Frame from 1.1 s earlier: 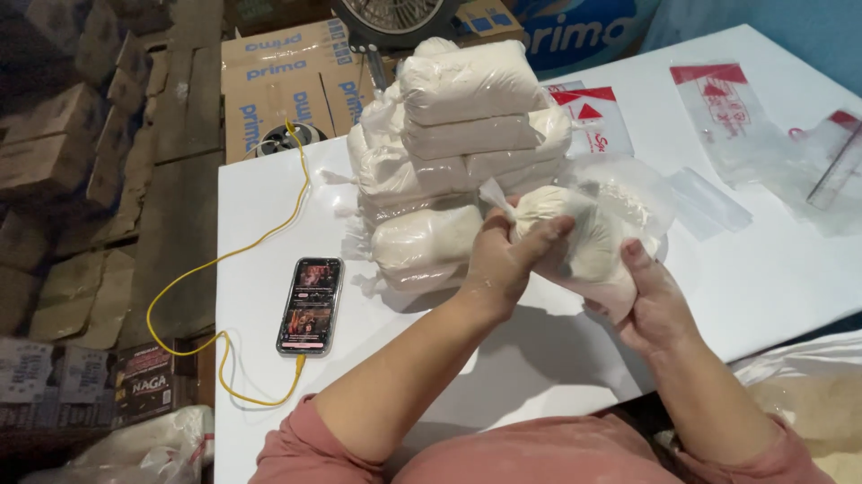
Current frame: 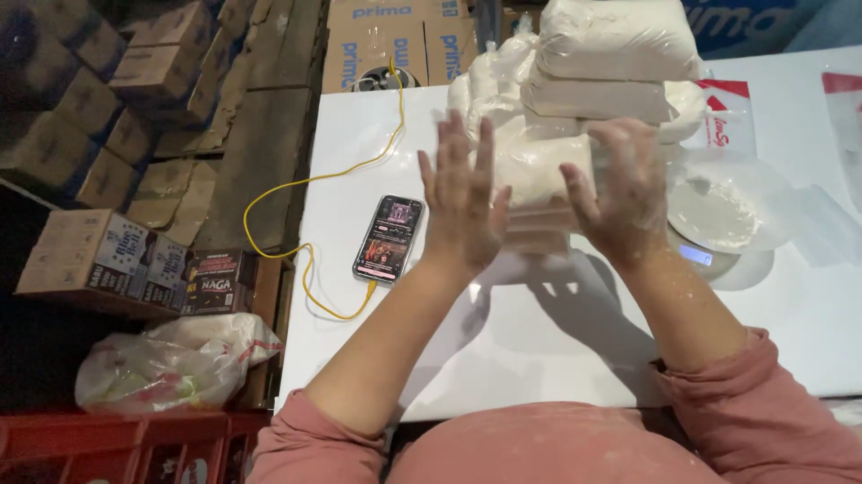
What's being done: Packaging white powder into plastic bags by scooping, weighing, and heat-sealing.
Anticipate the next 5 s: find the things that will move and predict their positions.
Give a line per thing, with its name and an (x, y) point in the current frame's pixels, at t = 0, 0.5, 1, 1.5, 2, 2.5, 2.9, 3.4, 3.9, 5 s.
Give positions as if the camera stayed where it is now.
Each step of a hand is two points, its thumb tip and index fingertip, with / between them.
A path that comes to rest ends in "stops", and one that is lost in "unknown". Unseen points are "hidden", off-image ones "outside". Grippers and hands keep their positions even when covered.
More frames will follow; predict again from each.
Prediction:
left hand: (499, 181)/(482, 117) (522, 226)/(517, 140) (522, 227)/(537, 158) (531, 227)/(514, 147) (543, 234)/(536, 157) (535, 215)/(531, 144) (535, 202)/(491, 136) (678, 264)/(709, 202) (736, 270)/(748, 188) (728, 274)/(739, 194)
right hand: (562, 159)/(589, 120) (544, 196)/(546, 146) (543, 209)/(554, 166) (558, 206)/(559, 170) (550, 212)/(550, 174) (542, 183)/(540, 148) (572, 197)/(578, 158) (668, 230)/(692, 176) (728, 232)/(787, 191) (703, 242)/(746, 193)

